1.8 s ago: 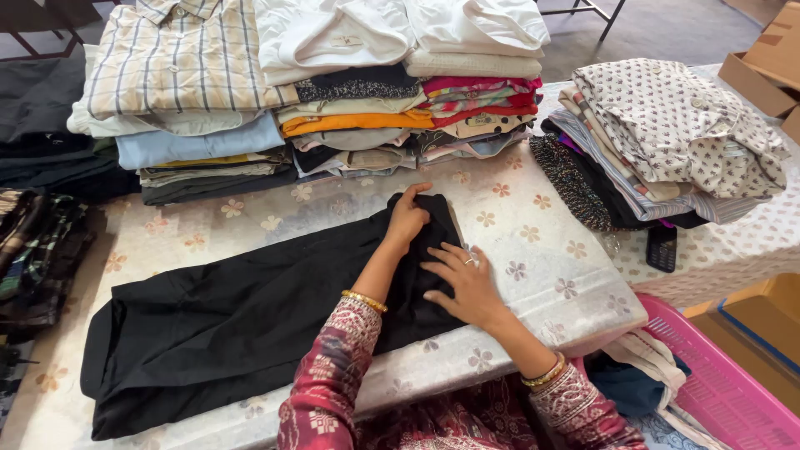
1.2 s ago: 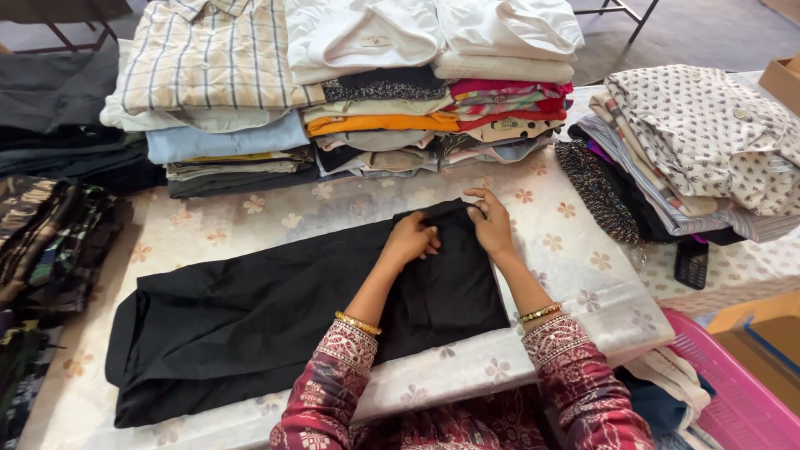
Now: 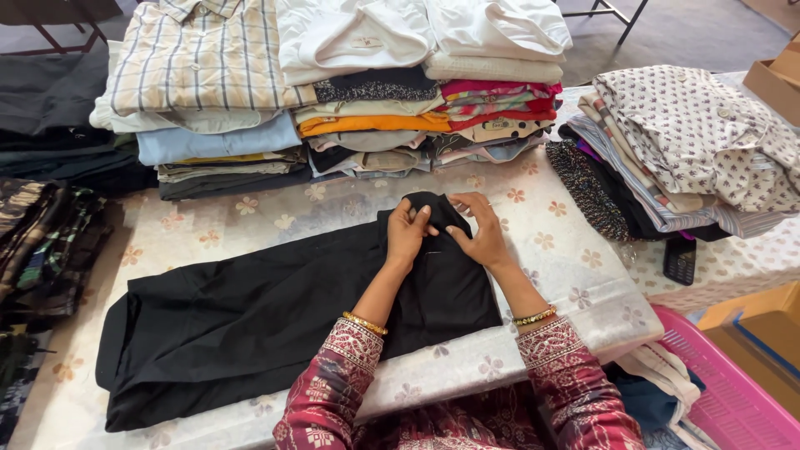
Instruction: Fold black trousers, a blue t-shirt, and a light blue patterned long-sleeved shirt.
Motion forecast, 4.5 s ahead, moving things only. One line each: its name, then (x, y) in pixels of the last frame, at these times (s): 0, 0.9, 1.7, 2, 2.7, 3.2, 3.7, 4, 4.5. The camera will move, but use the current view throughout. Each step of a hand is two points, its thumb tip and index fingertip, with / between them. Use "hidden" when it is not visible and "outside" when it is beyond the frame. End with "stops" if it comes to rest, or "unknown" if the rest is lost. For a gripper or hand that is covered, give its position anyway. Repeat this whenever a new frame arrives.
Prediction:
left hand: (430, 208)/(425, 215) (447, 239)/(444, 210) (427, 250)/(412, 211) (424, 270)/(402, 210) (417, 267)/(406, 230) (417, 282)/(398, 233) (423, 285)/(391, 243) (427, 297)/(408, 251) (423, 305)/(410, 253)
right hand: (449, 228)/(452, 198) (468, 211)/(458, 215) (464, 260)/(460, 251) (458, 245)/(450, 239) (441, 261)/(441, 242) (455, 264)/(450, 218) (446, 262)/(446, 242) (427, 277)/(418, 245) (417, 288)/(407, 261)

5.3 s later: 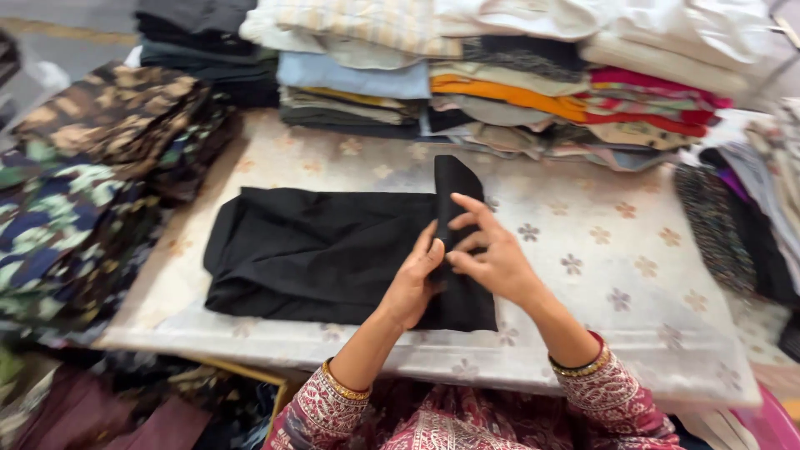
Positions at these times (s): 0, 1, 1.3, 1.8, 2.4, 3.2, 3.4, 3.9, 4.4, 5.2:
black collared shirt: (356, 256) (308, 247) (313, 250) (309, 243) (485, 204) (517, 243) (515, 244) (518, 243) (518, 244) (518, 250)
left hand: (439, 241)/(444, 221) (228, 259)/(204, 215) (238, 283)/(191, 252) (248, 281)/(209, 240) (407, 150)/(396, 144) (431, 236)/(439, 225) (438, 239)/(442, 224) (446, 233)/(441, 211) (446, 237)/(442, 207) (476, 272)/(483, 236)
right hand: (453, 258)/(457, 197) (304, 268)/(286, 225) (287, 206)/(272, 186) (275, 176)/(256, 145) (571, 135)/(584, 122) (586, 294)/(585, 280) (566, 295)/(570, 271) (576, 288)/(585, 258) (588, 291)/(594, 262) (530, 311)/(534, 267)

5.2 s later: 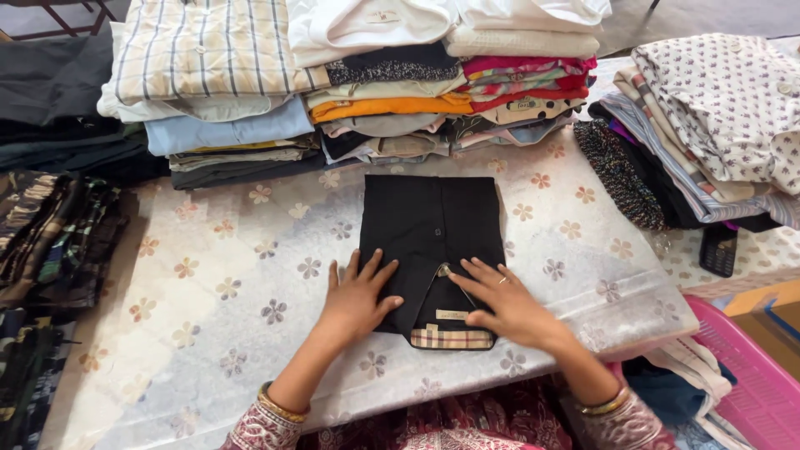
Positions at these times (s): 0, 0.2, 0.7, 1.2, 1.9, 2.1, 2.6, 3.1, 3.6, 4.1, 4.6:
left hand: (402, 289)/(399, 251) (410, 214)/(417, 199) (440, 198)/(424, 181) (428, 188)/(421, 185) (427, 196)/(425, 194) (426, 196)/(424, 195) (425, 190)/(426, 195) (429, 200)/(425, 197) (433, 199)/(428, 197) (431, 195)/(426, 196) (429, 192)/(423, 198)
right hand: (462, 310)/(454, 266) (472, 223)/(463, 203) (444, 191)/(438, 180) (441, 197)/(435, 187) (437, 197)/(435, 193) (436, 197)/(436, 194) (436, 197)/(437, 193) (440, 195)/(439, 192) (436, 194)/(441, 193) (437, 196)/(449, 176) (436, 199)/(445, 174)

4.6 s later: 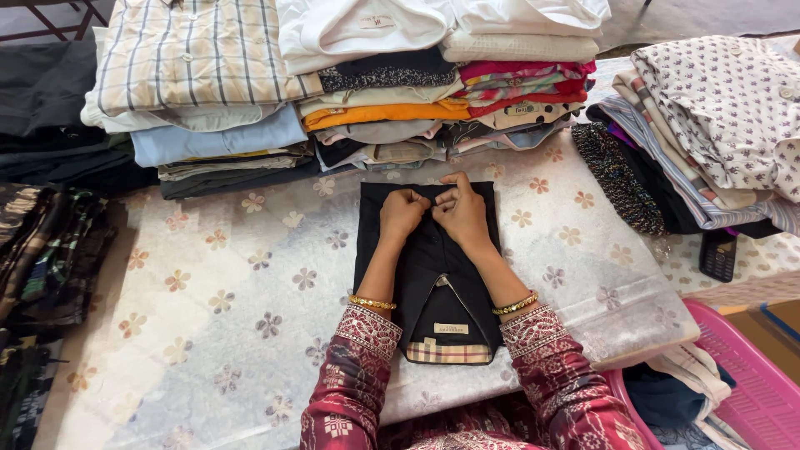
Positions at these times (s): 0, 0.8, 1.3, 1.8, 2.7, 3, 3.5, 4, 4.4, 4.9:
left hand: (428, 201)/(422, 206) (431, 207)/(424, 206) (433, 206)/(425, 202) (429, 203)/(426, 206) (428, 273)/(434, 237) (324, 303)/(332, 276) (369, 292)/(369, 269) (356, 290)/(360, 259) (402, 284)/(396, 248) (377, 283)/(355, 240)
right hand: (434, 209)/(444, 182) (437, 203)/(448, 177) (438, 201)/(454, 180) (438, 203)/(453, 180) (473, 237)/(476, 200) (517, 293)/(520, 263) (518, 303)/(518, 276) (506, 302)/(514, 269) (467, 301)/(469, 260) (495, 292)/(506, 251)

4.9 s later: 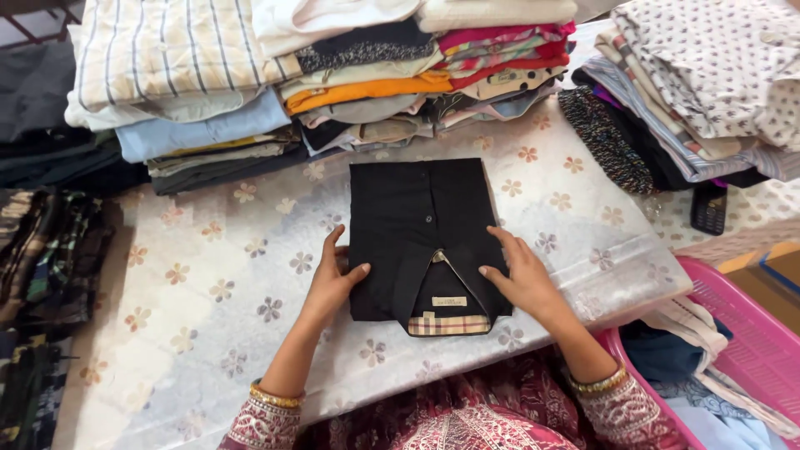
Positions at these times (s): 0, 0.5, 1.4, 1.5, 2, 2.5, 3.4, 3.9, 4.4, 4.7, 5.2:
black collared shirt: (425, 245) (428, 243) (438, 240) (466, 249) outside (774, 63) (759, 104) stops
blue t-shirt: (658, 350) (658, 350) (658, 350) (658, 350) (658, 350) (658, 350) (658, 350) (658, 350) (678, 351) (733, 336) (691, 159)
cream garment: (690, 328) (690, 328) (690, 328) (690, 328) (690, 328) (690, 328) (696, 338) (711, 326) (727, 392) stops
left hand: (366, 267)/(342, 227) (373, 257)/(368, 239) (384, 256)/(387, 231) (403, 259)/(404, 224) (746, 56)/outside (705, 115)/(665, 63) (440, 284)/(448, 261) (443, 280)/(451, 261) (439, 276)/(448, 261) (439, 276)/(448, 261) (492, 212)/(486, 144)
right hand: (483, 268)/(491, 226) (491, 258)/(499, 215) (494, 241)/(498, 200) (521, 241)/(523, 187) outside outside (669, 382)/(683, 371) (699, 371)/(702, 341) (712, 365)/(717, 347) outside (555, 238)/(573, 160)

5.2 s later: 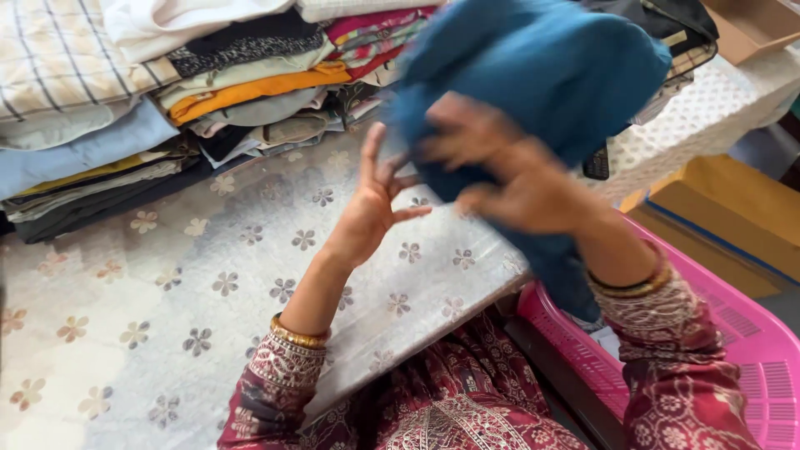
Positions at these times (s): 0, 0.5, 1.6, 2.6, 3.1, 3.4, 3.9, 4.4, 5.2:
blue t-shirt: (525, 106) (389, 256) (393, 253) (379, 264) (240, 308) (227, 319) (303, 290) (335, 285) (316, 235)
pink plastic laundry basket: (706, 344) (706, 344) (680, 332) (616, 316) stops
left hand: (396, 190)/(381, 125) (218, 227)/(197, 218) (355, 271)/(353, 267) (327, 295)/(345, 281) (89, 326)/(98, 317) (197, 354)/(144, 319) (96, 338)/(117, 306) (175, 339)/(127, 300) (244, 344)/(207, 302)
right hand: (452, 203)/(449, 126) (549, 270)/(544, 222) (630, 381)/(617, 372) (612, 299)/(608, 261) (414, 223)/(399, 200) (299, 213)/(290, 186) (496, 165)/(501, 149) (388, 174)/(371, 157) (483, 241)/(458, 217)

